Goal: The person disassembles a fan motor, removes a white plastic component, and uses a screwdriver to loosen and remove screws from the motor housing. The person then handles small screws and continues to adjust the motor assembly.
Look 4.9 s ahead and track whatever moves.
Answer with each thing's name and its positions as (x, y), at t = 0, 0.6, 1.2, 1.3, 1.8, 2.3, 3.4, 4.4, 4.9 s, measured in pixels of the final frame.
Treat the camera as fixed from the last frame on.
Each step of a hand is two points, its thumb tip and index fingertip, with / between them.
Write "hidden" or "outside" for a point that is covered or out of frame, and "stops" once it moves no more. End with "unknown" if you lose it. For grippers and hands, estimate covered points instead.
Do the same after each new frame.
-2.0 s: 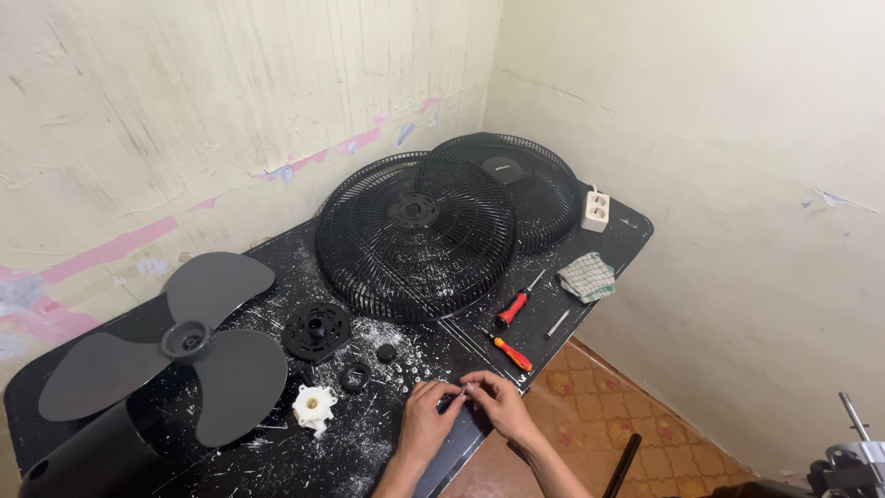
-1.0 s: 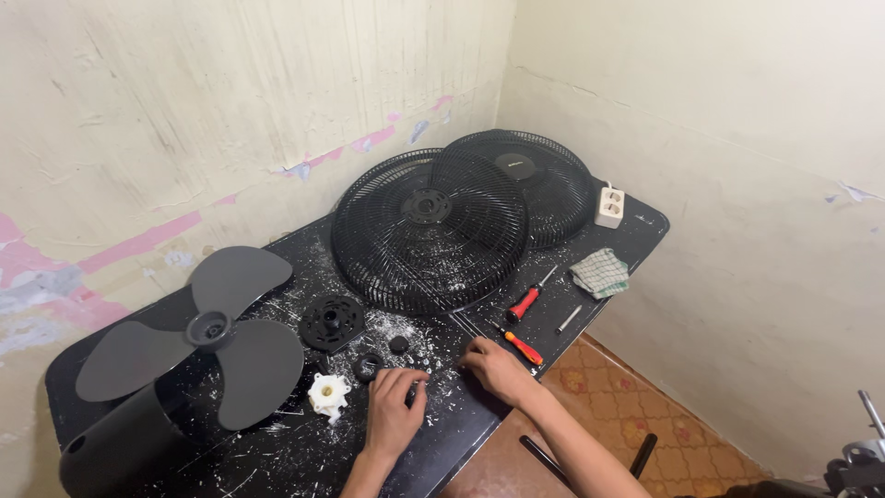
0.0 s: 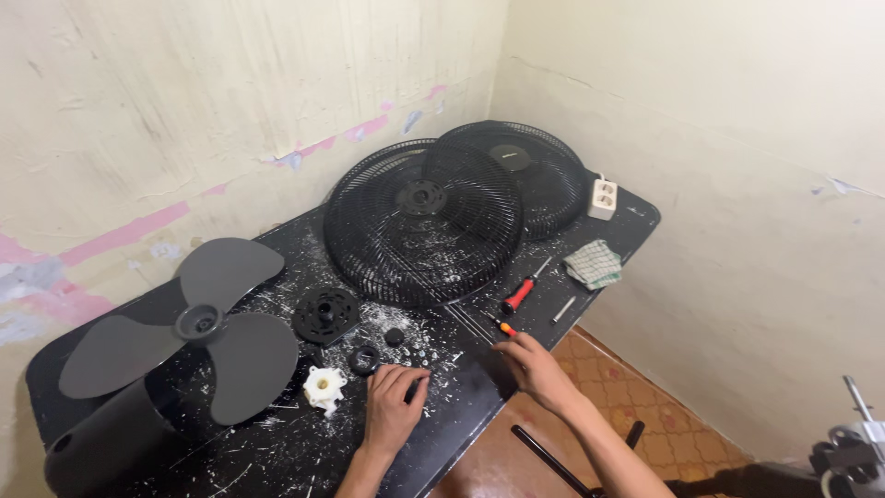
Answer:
orange and red screwdriver: (510, 332) (510, 332) (510, 332) (519, 340) (674, 385) outside outside outside outside
silver fan motor: (857, 454) (857, 454) (857, 454) (857, 454) (857, 454) (857, 454) (875, 464) (851, 454) (856, 451)
left hand: (426, 382)/(424, 374) (566, 395)/(557, 391) (498, 338)/(507, 327) (502, 336)/(506, 326) (616, 375)/(644, 363) outside (817, 475)/(808, 458) (808, 482)/(793, 453) (818, 481)/(800, 459)
right hand: (506, 359)/(496, 347) (681, 445)/(679, 428) outside/(859, 497) outside outside outside outside outside outside

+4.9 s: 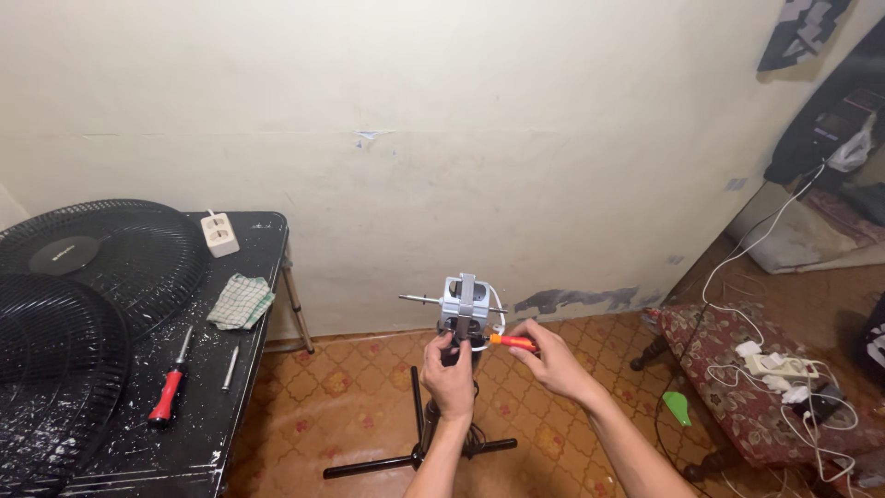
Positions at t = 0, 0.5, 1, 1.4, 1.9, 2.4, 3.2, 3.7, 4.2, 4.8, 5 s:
right hand: (512, 348)/(514, 340) (503, 352)/(508, 337) (501, 350)/(502, 336) (511, 347)/(506, 326) (539, 324)/(520, 329) (514, 332)/(513, 343) (500, 349)/(498, 337) (496, 353)/(499, 341) stops

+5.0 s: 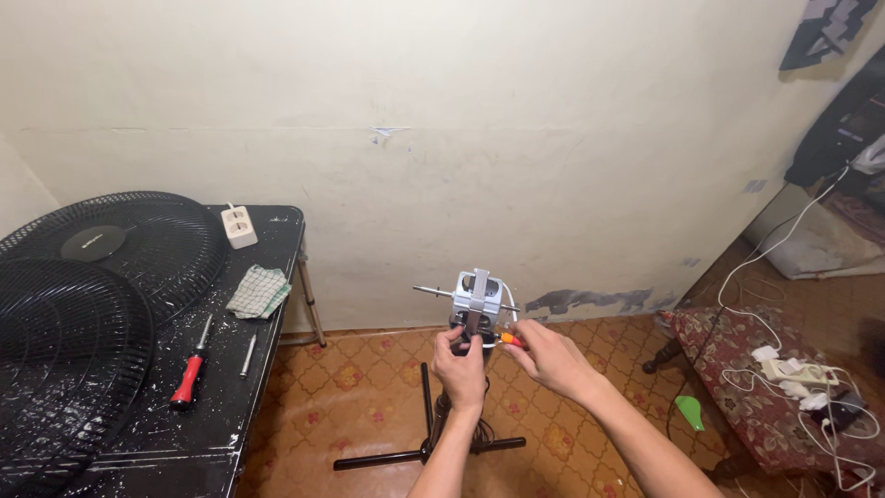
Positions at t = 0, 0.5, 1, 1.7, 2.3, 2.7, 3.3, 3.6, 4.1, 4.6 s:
right hand: (508, 350)/(515, 334) (508, 349)/(514, 334) (506, 349)/(508, 330) (497, 350)/(496, 333) (492, 341)/(490, 340) (488, 330)/(487, 338) (488, 321)/(492, 327) (489, 320)/(495, 331) (487, 320)/(484, 324) (486, 319)/(483, 322)

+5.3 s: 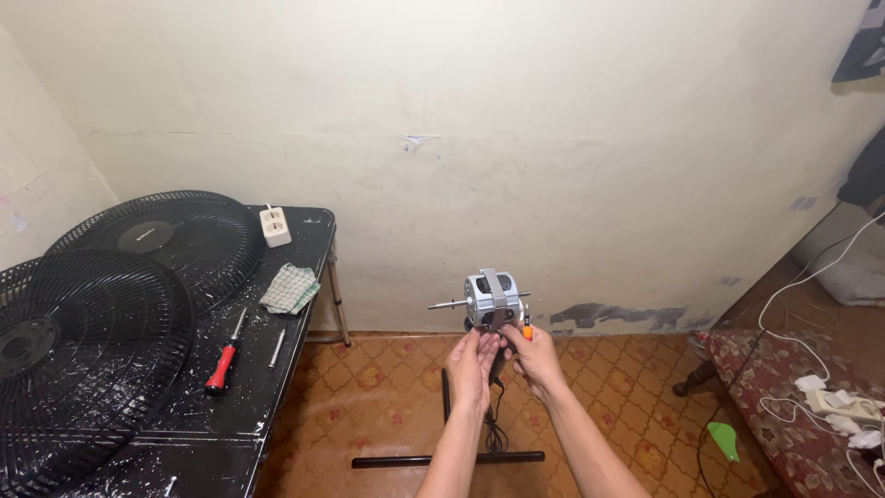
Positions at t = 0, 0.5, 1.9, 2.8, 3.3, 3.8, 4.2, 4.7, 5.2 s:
orange and red screwdriver: (527, 331) (529, 332) (529, 330) (503, 398) (478, 379) (349, 370) (253, 405) (236, 411) (226, 415)
small silver screw: hidden hidden hidden (467, 385) (409, 398) (248, 465) outside outside outside
left hand: (473, 332)/(484, 329) (483, 332)/(486, 327) (482, 331)/(487, 329) (435, 348)/(478, 338) (376, 365)/(418, 347) (199, 438)/(251, 404) outside/(186, 462) outside/(214, 459) outside/(200, 446)
right hand: (505, 327)/(503, 332) (505, 328)/(505, 333) (507, 325)/(504, 330) (482, 399)/(475, 383) (482, 373)/(464, 365) (351, 377)/(344, 361) (254, 410)/(252, 400) (238, 418)/(234, 402) (253, 419)/(245, 410)

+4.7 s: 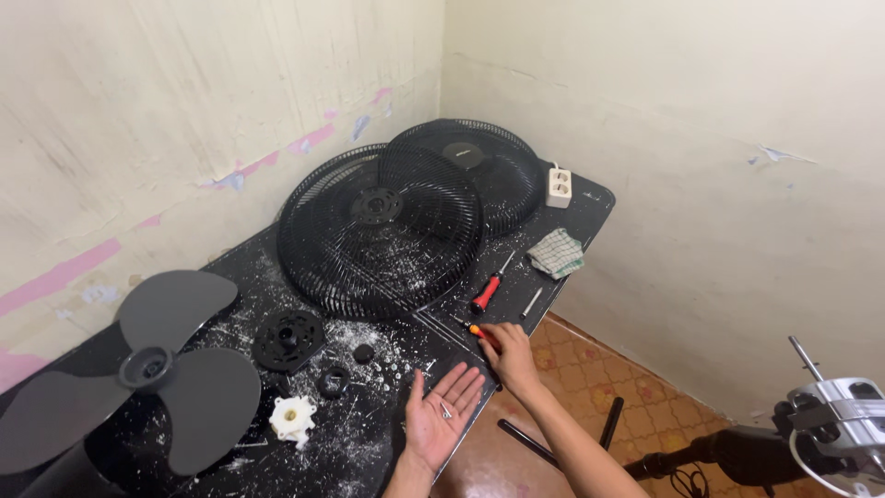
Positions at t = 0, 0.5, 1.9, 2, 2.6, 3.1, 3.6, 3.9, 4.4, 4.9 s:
small silver screw: (445, 411) (451, 402) (674, 408) (674, 409) (709, 430) (704, 434) (696, 442) hidden hidden hidden
left hand: (415, 371)/(465, 366) (414, 363)/(465, 352) (622, 347)/(694, 342) (626, 348)/(697, 343) (649, 352)/(714, 346) (658, 353)/(737, 356) (661, 358)/(735, 363) (667, 364)/(730, 369) (712, 379)/(760, 391) (773, 409)/(810, 435)
right hand: (482, 342)/(483, 327) (509, 356)/(506, 345) (695, 419)/(702, 411) (713, 416)/(713, 408) (721, 440)/(718, 433) (721, 446)/(727, 429) (707, 461)/(711, 441) (696, 458)/(699, 438) (715, 472)/(726, 452) outside/(797, 484)

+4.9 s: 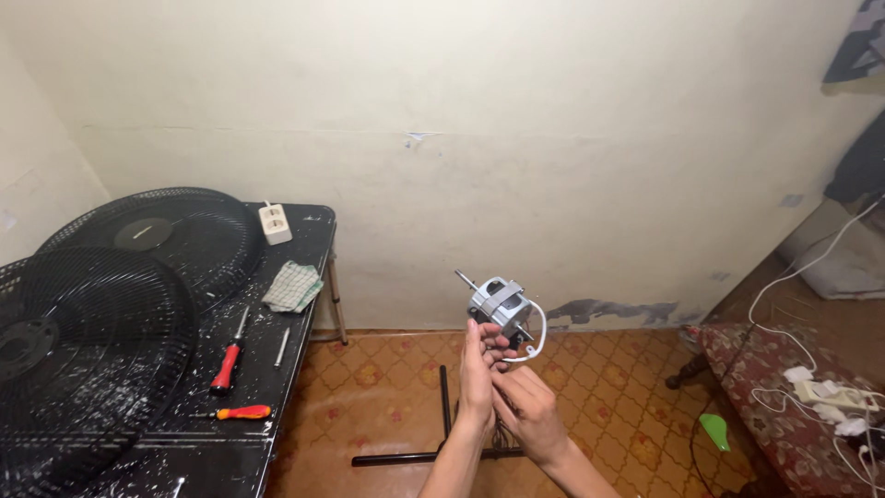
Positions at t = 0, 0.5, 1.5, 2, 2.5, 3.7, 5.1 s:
small silver screw: hidden hidden (516, 355) (518, 352) (513, 346) (477, 413) (410, 378)
left hand: (468, 325)/(499, 328) (518, 353)/(522, 350) (505, 352)/(507, 346) (509, 355)/(508, 350) (506, 347)/(504, 338) (416, 329)/(483, 289) (402, 386)/(404, 374)
right hand: (490, 392)/(490, 372) (530, 358)/(533, 343) (523, 364)/(523, 350) (529, 356)/(529, 349) (518, 355)/(522, 349) (483, 417)/(489, 409) (416, 383)/(414, 377)

